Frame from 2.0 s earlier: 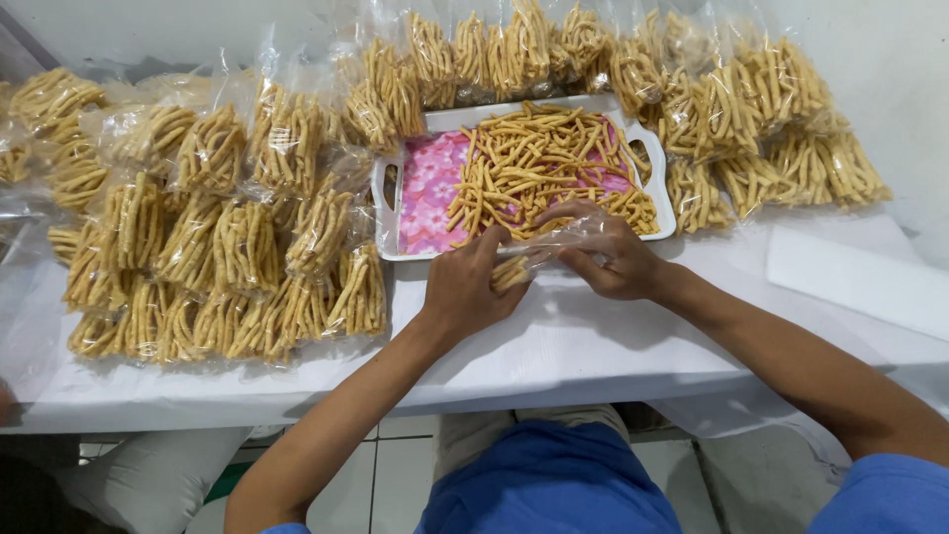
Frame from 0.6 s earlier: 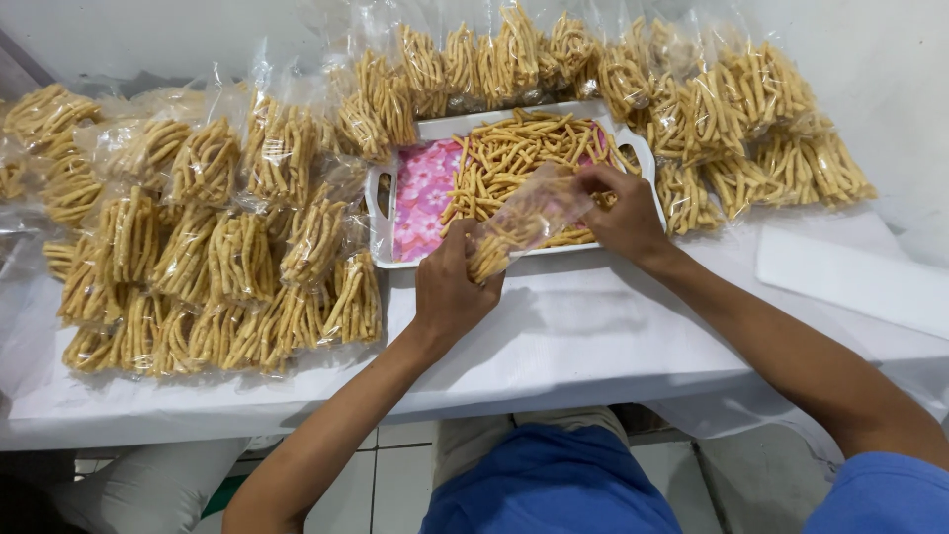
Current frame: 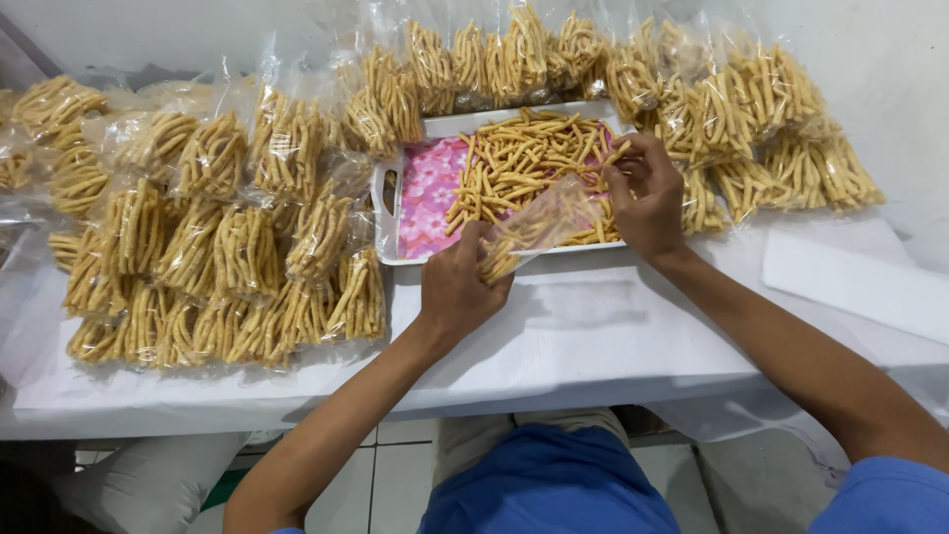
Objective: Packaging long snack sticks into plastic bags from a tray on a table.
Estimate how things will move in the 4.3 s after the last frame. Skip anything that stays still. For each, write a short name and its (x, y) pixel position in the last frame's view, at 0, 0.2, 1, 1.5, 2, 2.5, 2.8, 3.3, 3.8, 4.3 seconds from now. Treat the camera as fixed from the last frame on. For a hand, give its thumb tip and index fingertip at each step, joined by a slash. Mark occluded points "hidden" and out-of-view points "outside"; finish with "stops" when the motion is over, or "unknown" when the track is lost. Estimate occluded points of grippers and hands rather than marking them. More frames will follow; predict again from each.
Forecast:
clear plastic bag of snack sticks: (531, 230) (533, 231) (533, 230) (534, 230) (529, 233) (531, 232) (533, 235) (530, 252) (524, 249) (525, 231)
yellow snack stick: hidden hidden hidden (638, 142) (558, 211) (545, 220) hidden hidden hidden hidden
left hand: (508, 269)/(491, 239) (506, 270)/(491, 240) (506, 270)/(489, 237) (514, 269)/(489, 234) (512, 267)/(489, 235) (512, 266)/(491, 237) (516, 270)/(492, 240) (524, 281)/(504, 243) (522, 275)/(499, 240) (517, 269)/(490, 231)
right hand: (609, 167)/(616, 143) (596, 177)/(599, 155) (580, 206)/(582, 191) (636, 143)/(662, 109) (581, 199)/(588, 187) (573, 206)/(579, 193) (577, 193)/(584, 188) (540, 254)/(543, 240) (566, 278)/(519, 257) (583, 204)/(587, 192)

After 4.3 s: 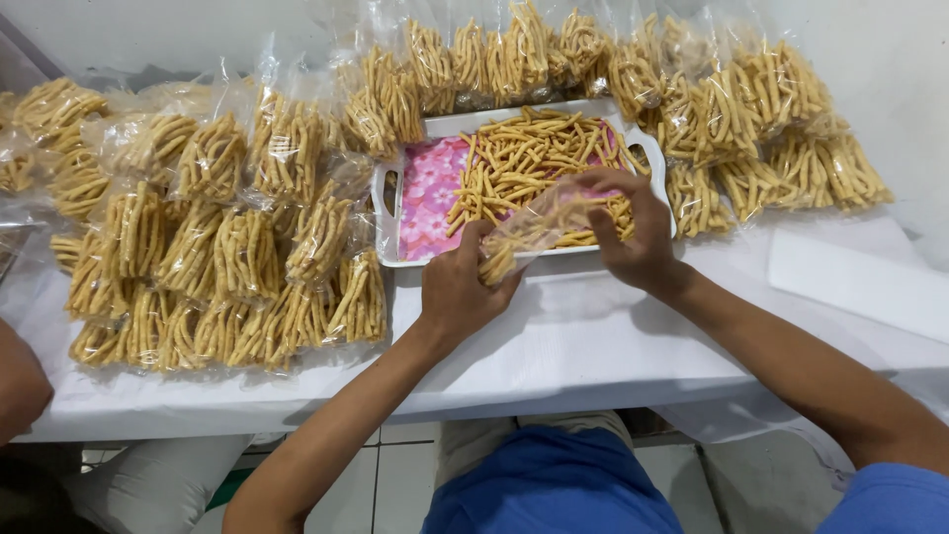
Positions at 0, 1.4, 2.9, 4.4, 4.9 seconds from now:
clear plastic bag of snack sticks: (528, 233) (530, 233) (531, 233) (533, 262) (533, 246)
yellow snack stick: hidden (621, 169) (595, 191) hidden hidden
left hand: (520, 271)/(492, 233) (516, 269)/(487, 229) (519, 266)/(486, 238) (535, 284)/(512, 253) (533, 282)/(505, 253)
right hand: (586, 206)/(590, 194) (662, 159)/(647, 157) (624, 174)/(620, 176) (571, 282)/(536, 252) (611, 168)/(610, 192)

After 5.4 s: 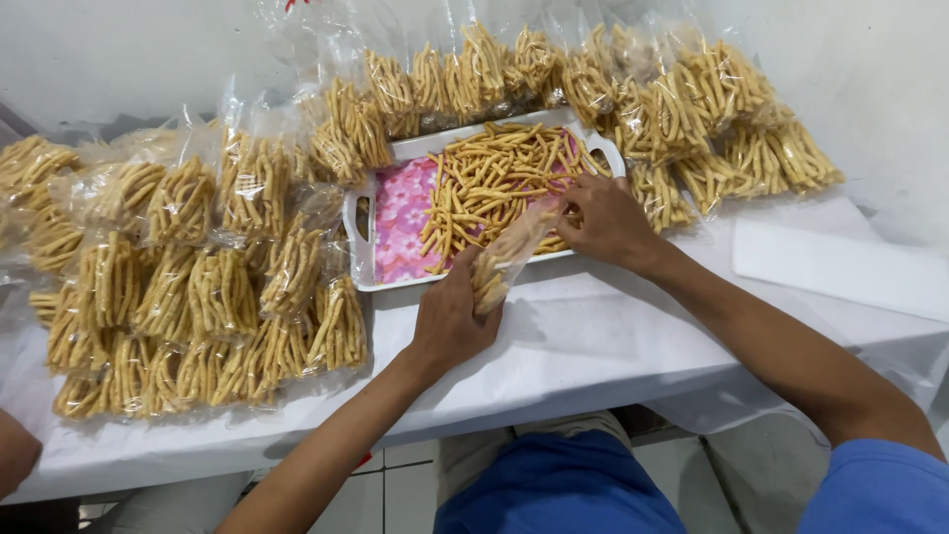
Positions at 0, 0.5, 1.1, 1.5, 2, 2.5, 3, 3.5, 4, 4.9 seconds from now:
clear plastic bag of snack sticks: (510, 255) (512, 246) (507, 252) (509, 247) (505, 256) (503, 260) (505, 263) (502, 266) (500, 267) (491, 240)
yellow snack stick: hidden (586, 172) (526, 221) (512, 217) hidden hidden hidden hidden hidden hidden
right hand: (559, 213)/(571, 216) (607, 163)/(596, 162) (545, 218)/(543, 215) (550, 210)/(548, 204) (529, 243)/(532, 237) (520, 265)/(514, 261) (541, 244)/(545, 260) (528, 264)/(517, 266) (529, 257)/(522, 265) (536, 210)/(531, 191)

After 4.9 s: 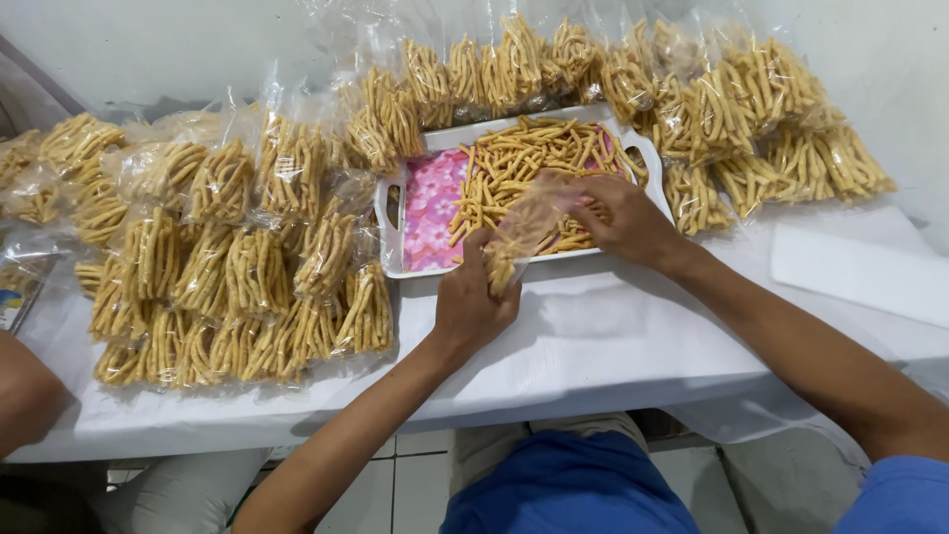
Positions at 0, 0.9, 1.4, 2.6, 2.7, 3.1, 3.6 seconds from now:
clear plastic bag of snack sticks: (522, 234) (537, 236) (539, 250) (539, 272) stops
yellow snack stick: hidden (635, 166) (551, 230) hidden hidden hidden hidden
left hand: (517, 281)/(495, 237) (532, 283)/(504, 237) (529, 286)/(510, 243) (531, 296)/(523, 253) stops
right hand: (569, 206)/(565, 186) (674, 142)/(663, 141) (572, 229)/(577, 221) (550, 263)/(532, 270) (557, 264)/(537, 272) (563, 260)/(529, 265) (564, 258)/(532, 264)

